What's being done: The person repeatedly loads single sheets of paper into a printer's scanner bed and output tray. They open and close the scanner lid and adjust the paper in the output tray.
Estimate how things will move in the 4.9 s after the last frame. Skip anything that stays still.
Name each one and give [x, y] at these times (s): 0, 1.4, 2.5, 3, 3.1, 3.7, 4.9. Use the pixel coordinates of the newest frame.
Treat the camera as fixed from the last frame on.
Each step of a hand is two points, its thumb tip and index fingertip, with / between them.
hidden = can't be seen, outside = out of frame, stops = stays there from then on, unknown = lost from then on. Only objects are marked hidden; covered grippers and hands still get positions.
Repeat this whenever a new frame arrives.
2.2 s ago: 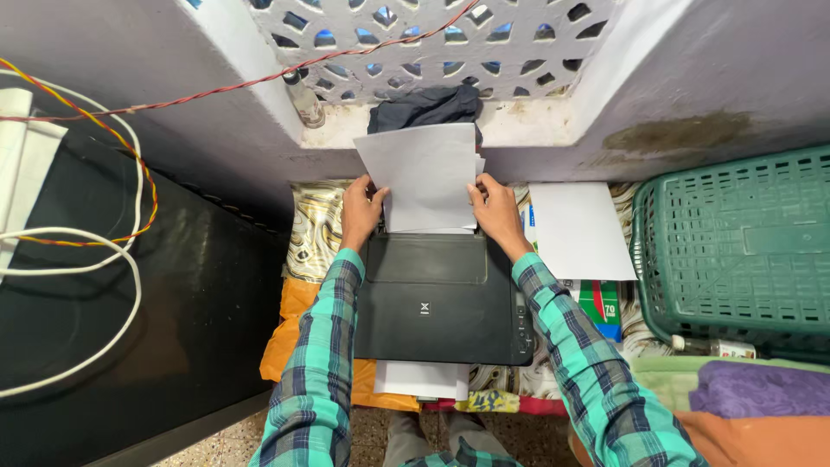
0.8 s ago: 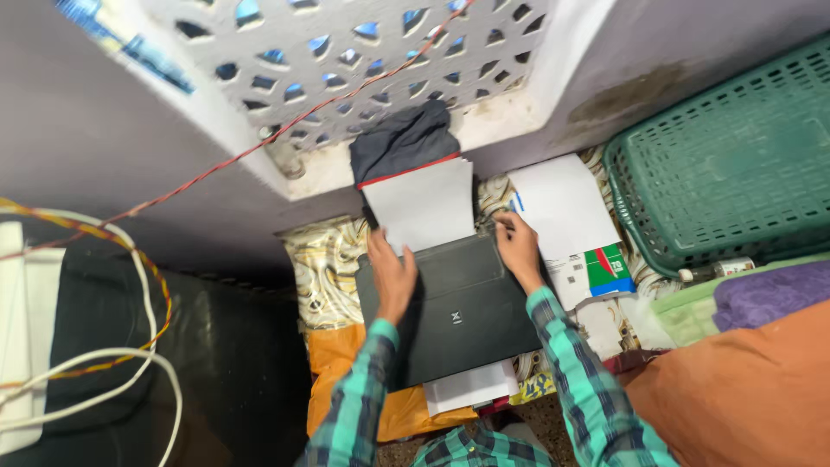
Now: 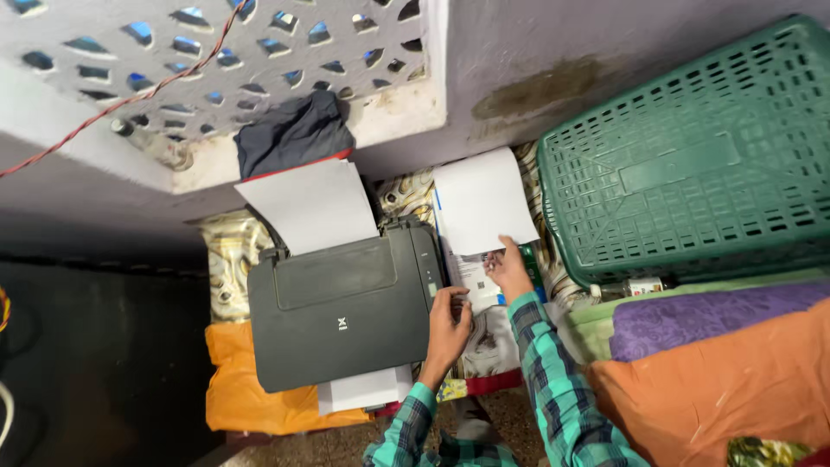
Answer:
white paper sheets: [484, 201] [369, 413] outside [368, 450] [370, 439] [362, 419] [333, 374]
left hand: [467, 304]/[464, 293] outside/[316, 439] outside outside/[325, 463] outside/[327, 454] [309, 463]/[308, 436] [285, 395]/[281, 379]
right hand: [499, 231]/[491, 243] outside/[413, 448] outside outside outside [398, 455]/[404, 439] [374, 390]/[381, 375]

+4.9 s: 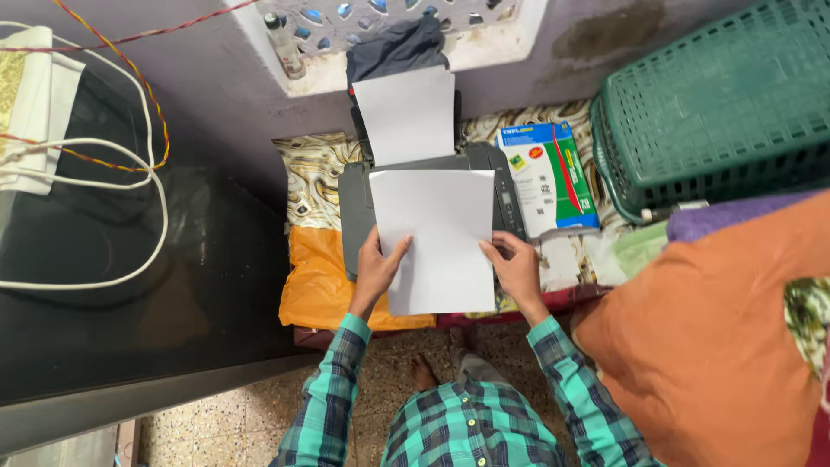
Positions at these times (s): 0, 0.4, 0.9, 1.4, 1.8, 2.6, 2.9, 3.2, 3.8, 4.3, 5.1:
white paper sheets: [436, 240] [427, 144] [410, 91] [408, 110] [408, 109] [412, 107] [412, 107] [412, 106] [416, 92] [567, 113] [559, 171]
left hand: [406, 237]/[399, 229] [389, 139]/[378, 144] [380, 93]/[371, 93] [370, 97]/[352, 75] [361, 96]/[345, 71] [374, 77]/[355, 43] [377, 80]/[358, 44] [377, 80]/[352, 45] [359, 42]/[367, 7] [524, 44]/[515, 14] [486, 223]/[477, 209]
right hand: [481, 244]/[483, 237] [473, 134]/[479, 127] [450, 86]/[454, 82] [445, 105]/[449, 101] [444, 108]/[451, 102] [445, 122]/[455, 110] [446, 130]/[452, 116] [445, 125]/[452, 113] [457, 105]/[464, 101] [617, 123]/[627, 118] [592, 172]/[605, 154]

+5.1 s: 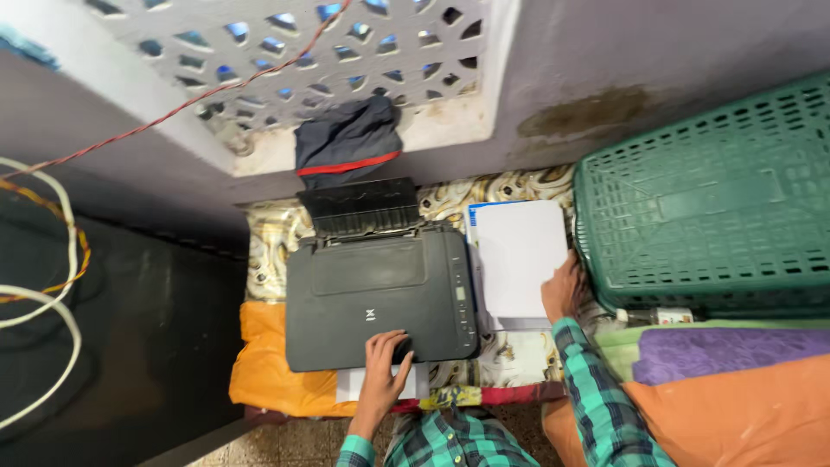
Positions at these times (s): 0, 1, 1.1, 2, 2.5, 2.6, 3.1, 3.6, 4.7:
black printer paper support flap: [362, 208] [316, 247] [314, 265] [223, 323] stops
black scanner lid: [371, 304] [371, 304] [371, 304] [370, 301] [338, 268] [329, 260] [319, 228] [316, 246] [301, 266]
printer scanner unit with glass bed: [383, 309] [383, 309] [383, 309] [383, 309] [383, 309] [383, 309] [383, 309] [383, 309] [350, 314]
left hand: [411, 356]/[404, 338] [347, 380]/[345, 344] [345, 378]/[342, 344] [332, 382]/[333, 363] [326, 374]/[320, 359] [326, 378]/[319, 362] [326, 390]/[324, 371] [331, 392]/[324, 373] [364, 375]/[386, 368]
right hand: [553, 271]/[568, 252] [368, 242]/[353, 236] [373, 276]/[357, 266] [378, 373]/[356, 361] [345, 298]/[319, 291] [337, 277]/[313, 270] [317, 225]/[298, 202] [328, 269]/[305, 239] [329, 305]/[304, 272]

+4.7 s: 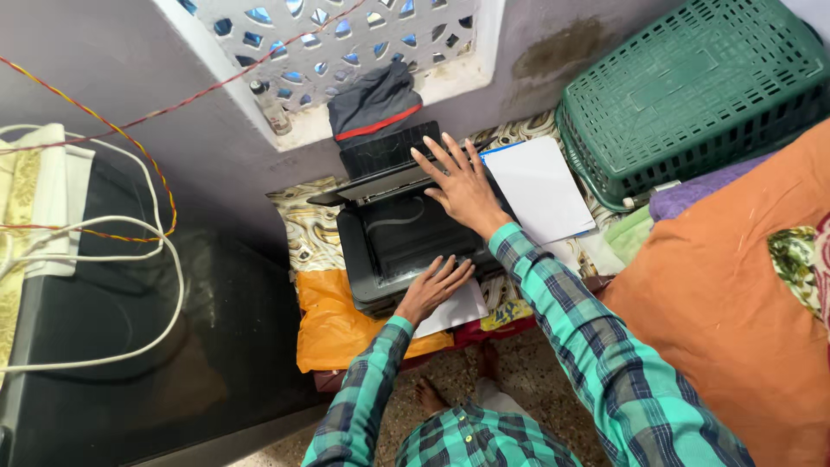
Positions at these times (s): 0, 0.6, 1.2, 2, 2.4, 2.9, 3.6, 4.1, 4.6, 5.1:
black scanner lid: [389, 179] [389, 162] [385, 152] [379, 144] [382, 131] stops
printer scanner unit with glass bed: [421, 243] [425, 227] [428, 219] [430, 235] stops
left hand: [449, 286]/[472, 266] [435, 268]/[438, 238] [437, 270]/[433, 233] [412, 322]/[386, 303] [383, 352]/[366, 334] [390, 340]/[363, 314] [380, 324]/[378, 318] [364, 298]/[364, 289] [380, 320]/[379, 309] [384, 317]/[376, 307]
right hand: [427, 193]/[412, 152] [418, 163]/[406, 121] [410, 139]/[397, 99] [407, 133]/[394, 87] [412, 208]/[412, 164] [442, 294]/[436, 261] [452, 296]/[436, 262] [453, 291]/[435, 261] [425, 151]/[417, 133] [383, 84]/[383, 72]

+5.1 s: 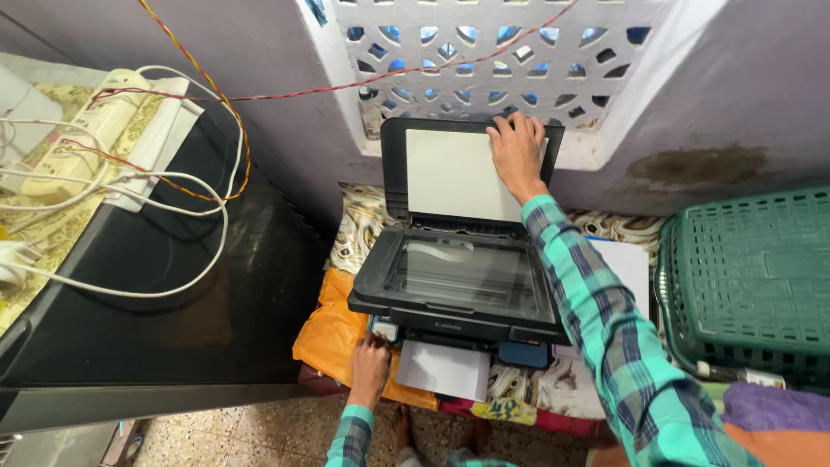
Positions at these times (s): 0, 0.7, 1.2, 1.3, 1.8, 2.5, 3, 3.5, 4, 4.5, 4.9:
black scanner lid: [467, 173] [460, 269] [467, 277] stops
wide blue ink tank cover: [523, 353] [523, 353] [523, 353] [523, 353] [523, 353] [533, 374] [544, 361] [542, 367] [534, 366] stops
left hand: [384, 350]/[382, 336] [378, 358]/[382, 343] [375, 352]/[375, 350] [368, 346]/[374, 343] [371, 315]/[375, 308] [413, 393]/[416, 379] [525, 370]/[521, 359] [515, 401]/[526, 381] [459, 410]/[455, 381] [413, 403]/[407, 370] [410, 380]/[415, 346]
right hand: [491, 133]/[496, 120] [475, 319]/[473, 310] [407, 421]/[403, 410] [408, 435]/[403, 424] [444, 435]/[441, 424] [534, 400]/[536, 392] [569, 369]/[566, 363] [566, 399]/[557, 389] [515, 392]/[515, 368] [463, 363]/[478, 337] [456, 359]/[473, 336]

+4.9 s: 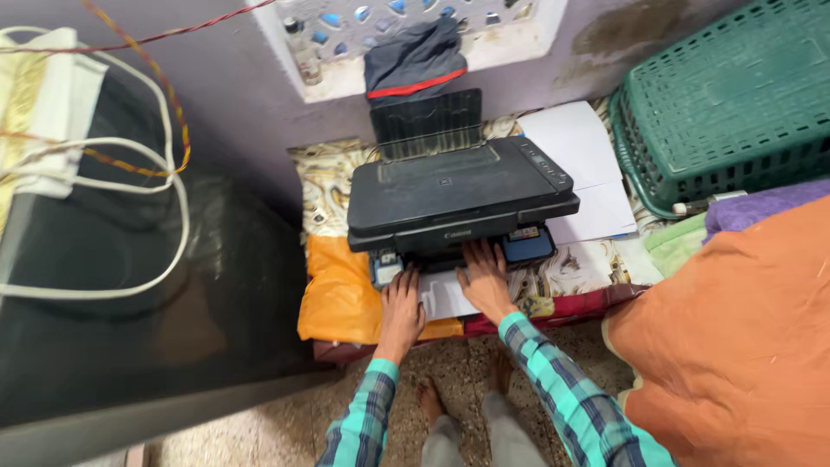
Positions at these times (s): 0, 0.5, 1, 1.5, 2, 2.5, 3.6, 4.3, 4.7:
left hand: [421, 303]/[415, 268] [437, 291]/[432, 268] [430, 299]/[419, 267] [430, 290]/[409, 260] [467, 275]/[456, 252] [471, 276]/[453, 251] [390, 319]/[388, 320] [358, 280]/[353, 266] [357, 282]/[353, 268]
right hand: [458, 269]/[466, 242] [455, 261]/[463, 246] [458, 266]/[466, 248] [453, 269]/[462, 250] [466, 263]/[479, 243] [467, 263]/[479, 241] [402, 298]/[407, 294] [393, 255]/[406, 251] [390, 268]/[394, 265]

